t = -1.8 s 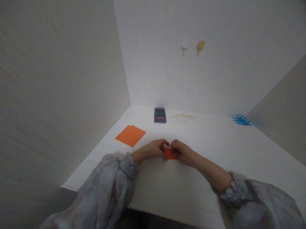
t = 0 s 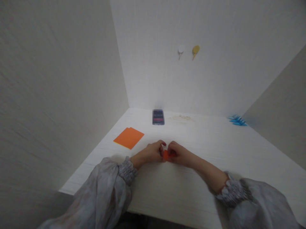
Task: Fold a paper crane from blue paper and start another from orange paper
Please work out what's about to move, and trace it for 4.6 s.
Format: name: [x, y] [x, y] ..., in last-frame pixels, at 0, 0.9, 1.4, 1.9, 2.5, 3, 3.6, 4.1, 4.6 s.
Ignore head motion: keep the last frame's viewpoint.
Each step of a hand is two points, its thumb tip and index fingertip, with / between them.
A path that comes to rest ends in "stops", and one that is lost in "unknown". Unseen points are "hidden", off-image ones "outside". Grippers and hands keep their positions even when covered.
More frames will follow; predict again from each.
folded orange origami paper: [168, 156] [175, 161] [176, 164] [175, 167] [171, 158] stops
left hand: [165, 162]/[166, 147] [166, 159]/[168, 146] [167, 157]/[168, 155] [167, 160]/[167, 158] [164, 154]/[166, 154] [163, 155]/[167, 155] [162, 157]/[166, 156] stops
right hand: [168, 160]/[170, 156] [172, 159]/[172, 152] [173, 159]/[172, 158] [176, 160]/[171, 161] [172, 157]/[168, 155] [174, 157]/[167, 156] [171, 160]/[166, 158] stops

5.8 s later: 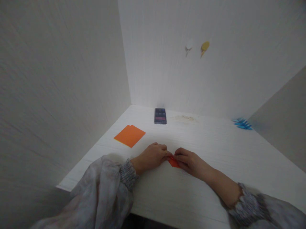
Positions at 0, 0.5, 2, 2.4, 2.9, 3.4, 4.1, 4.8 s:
folded orange origami paper: [174, 162] [174, 161] [173, 158] [175, 159] [179, 157] [177, 160] [181, 162] [176, 163]
left hand: [171, 158]/[172, 157] [171, 158]/[172, 157] [171, 157]/[165, 157] [172, 157]/[167, 157] [174, 158]/[171, 151] [173, 159]/[173, 155] [173, 154]/[169, 156] [175, 158]/[169, 158]
right hand: [177, 162]/[170, 160] [178, 163]/[172, 163] [174, 160]/[174, 163] [177, 162]/[177, 164] [181, 161]/[182, 163] [178, 162]/[172, 154] [188, 164]/[180, 159] [182, 169]/[174, 160]

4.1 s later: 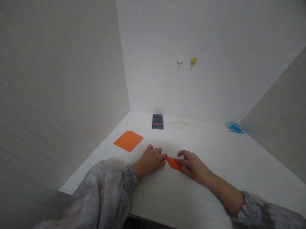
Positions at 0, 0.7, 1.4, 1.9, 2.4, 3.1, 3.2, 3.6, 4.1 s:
folded orange origami paper: [174, 163] [170, 165] [171, 166] [169, 158] [167, 158] stops
left hand: [166, 157]/[164, 159] [169, 161]/[164, 161] [168, 161]/[165, 159] [168, 166]/[167, 166] [165, 165]/[169, 165] [164, 155]/[166, 154] [164, 156]/[166, 156] [162, 157]/[164, 157] [164, 158]/[167, 159]
right hand: [180, 166]/[173, 161] [174, 171]/[168, 162] [174, 168]/[169, 164] [173, 157]/[170, 155] [170, 156]/[167, 154] [170, 158]/[166, 152] [170, 158]/[166, 152] [171, 158]/[169, 159] [170, 157]/[167, 161]

